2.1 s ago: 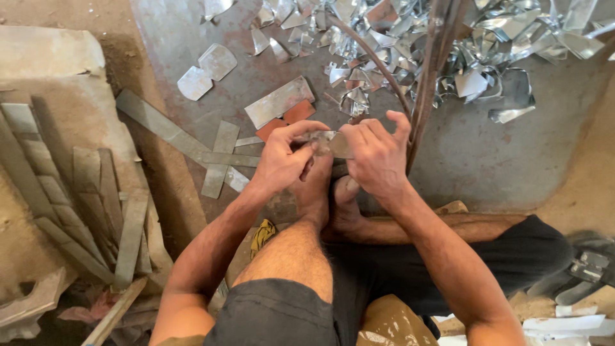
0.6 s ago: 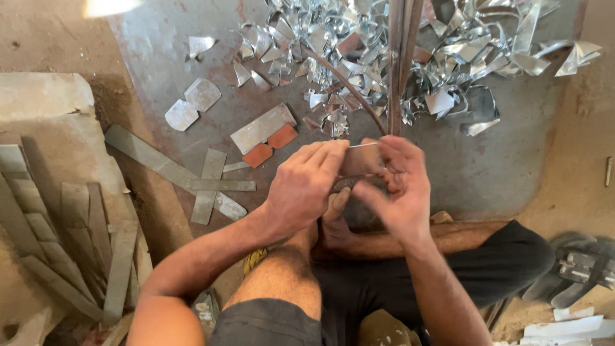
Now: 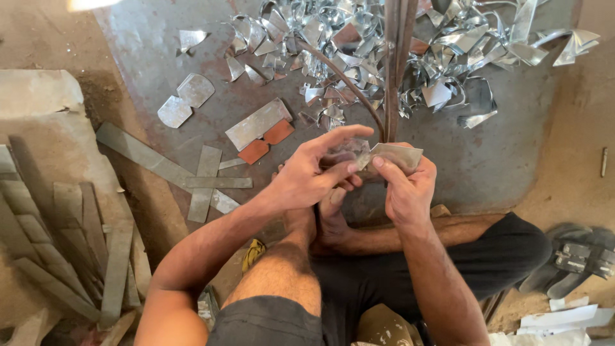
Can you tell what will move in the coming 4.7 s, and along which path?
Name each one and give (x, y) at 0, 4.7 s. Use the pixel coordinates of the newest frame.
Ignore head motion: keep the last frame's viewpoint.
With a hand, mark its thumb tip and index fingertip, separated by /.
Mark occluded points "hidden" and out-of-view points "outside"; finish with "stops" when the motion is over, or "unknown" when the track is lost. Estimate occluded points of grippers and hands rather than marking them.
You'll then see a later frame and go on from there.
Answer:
large long-handled iron shears: (394, 67) (402, 109)
left hand: (354, 166)/(368, 133) (376, 30)/(369, 53)
right hand: (378, 160)/(380, 150) (376, 217)/(368, 210)

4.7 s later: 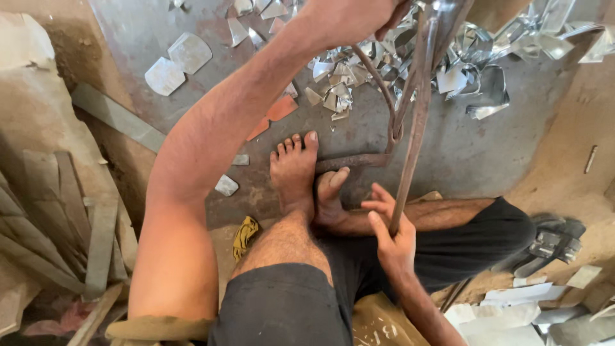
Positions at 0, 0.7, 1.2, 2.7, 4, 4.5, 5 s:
small notched sheet-metal blank: hidden hidden (315, 103) (328, 125) (324, 129) stops
large long-handled iron shears: (421, 96) (420, 98) (418, 82) stops
right hand: (375, 202)/(368, 195) (369, 222)/(388, 195) (310, 131)/(310, 122) (317, 137)/(324, 141) (316, 138)/(316, 146) stops

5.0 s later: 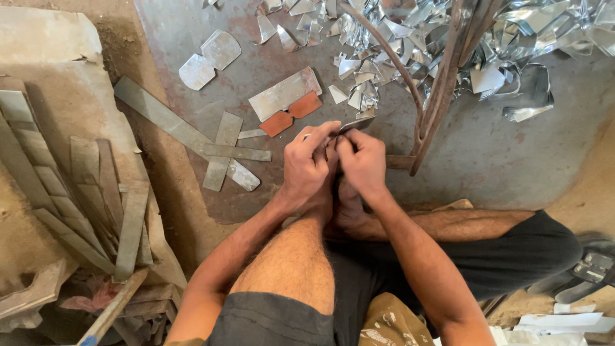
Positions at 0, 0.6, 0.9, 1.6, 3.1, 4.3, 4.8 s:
small notched sheet-metal blank: (343, 128) (328, 119) (319, 115) (350, 115) (359, 106) (425, 15) (429, 3)
large long-handled iron shears: (445, 79) (445, 79) (445, 79) (445, 79) (445, 79) (454, 60) (457, 52)
left hand: (322, 142)/(335, 122) (318, 129)/(320, 107) (308, 121)/(311, 103) (332, 129)/(332, 108) (343, 147)/(349, 83) (416, 45)/outside (420, 39)/outside
right hand: (340, 137)/(337, 144) (351, 129)/(339, 135) (370, 120)/(368, 104) (357, 119)/(361, 105) (345, 124)/(347, 119) (386, 221)/(392, 210) (389, 222)/(392, 210)

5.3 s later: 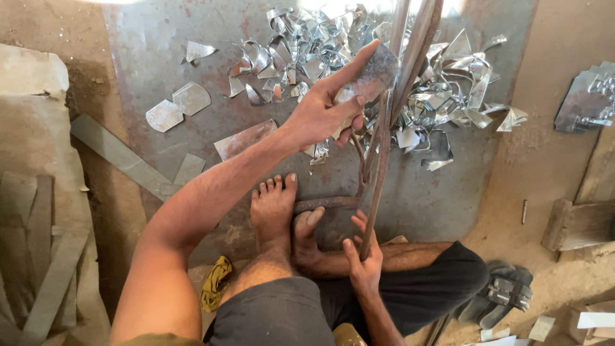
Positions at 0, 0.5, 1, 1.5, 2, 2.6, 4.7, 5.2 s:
small notched sheet-metal blank: (367, 85) (367, 82) (364, 80) (364, 79) (364, 77) (374, 64) (367, 67) (352, 117)
large long-handled iron shears: (386, 113) (386, 113) (383, 115) (384, 116) (383, 120) (379, 121) stops
left hand: (363, 101)/(371, 44) (363, 99)/(374, 40) (362, 99)/(376, 39) (358, 96)/(377, 40) (354, 94)/(383, 39) (361, 88)/(354, 38) (357, 43)/(361, 39) unknown
right hand: (346, 241)/(355, 219) (346, 240)/(352, 216) (346, 230)/(342, 213) (347, 235)/(339, 221) (347, 241)/(337, 232) (348, 229)/(339, 222) (348, 242)/(339, 238) (346, 242)/(337, 238)

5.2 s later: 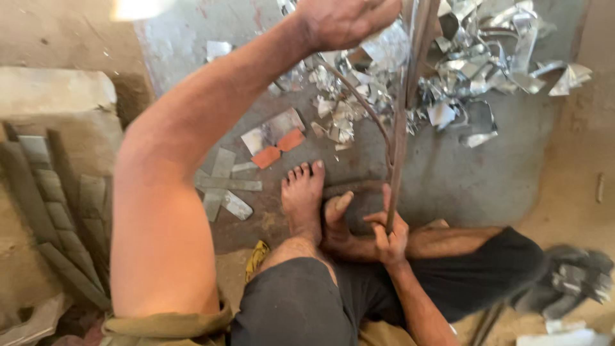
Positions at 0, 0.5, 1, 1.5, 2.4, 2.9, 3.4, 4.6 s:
small notched sheet-metal blank: (371, 98) (359, 148) (349, 192) (351, 138) (361, 49) (379, 60) (378, 55) (379, 50)
large long-handled iron shears: (404, 98) (401, 88) (403, 100) (403, 100) (410, 93) stops
right hand: (378, 226)/(368, 222) (381, 197)/(375, 195) (359, 204)/(357, 209) (352, 174)/(345, 175) (370, 230)/(377, 219) (377, 229)/(376, 220) (375, 207)/(381, 185) (378, 210)/(398, 175)

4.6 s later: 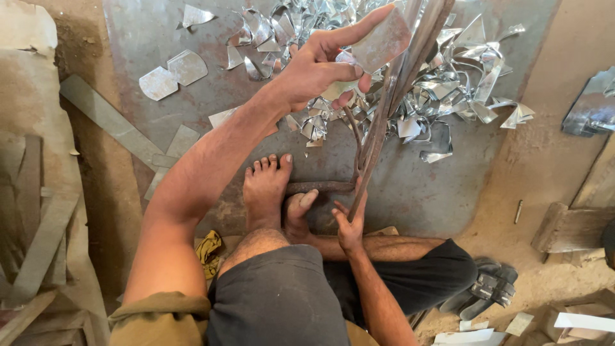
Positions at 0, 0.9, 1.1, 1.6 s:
left hand: (363, 75)/(383, 13) (357, 82)/(385, 18) (354, 83)/(389, 21) (344, 69)/(392, 23)
right hand: (338, 211)/(360, 180) (339, 218)/(338, 194) (338, 219)/(340, 193) (340, 218)/(334, 198)

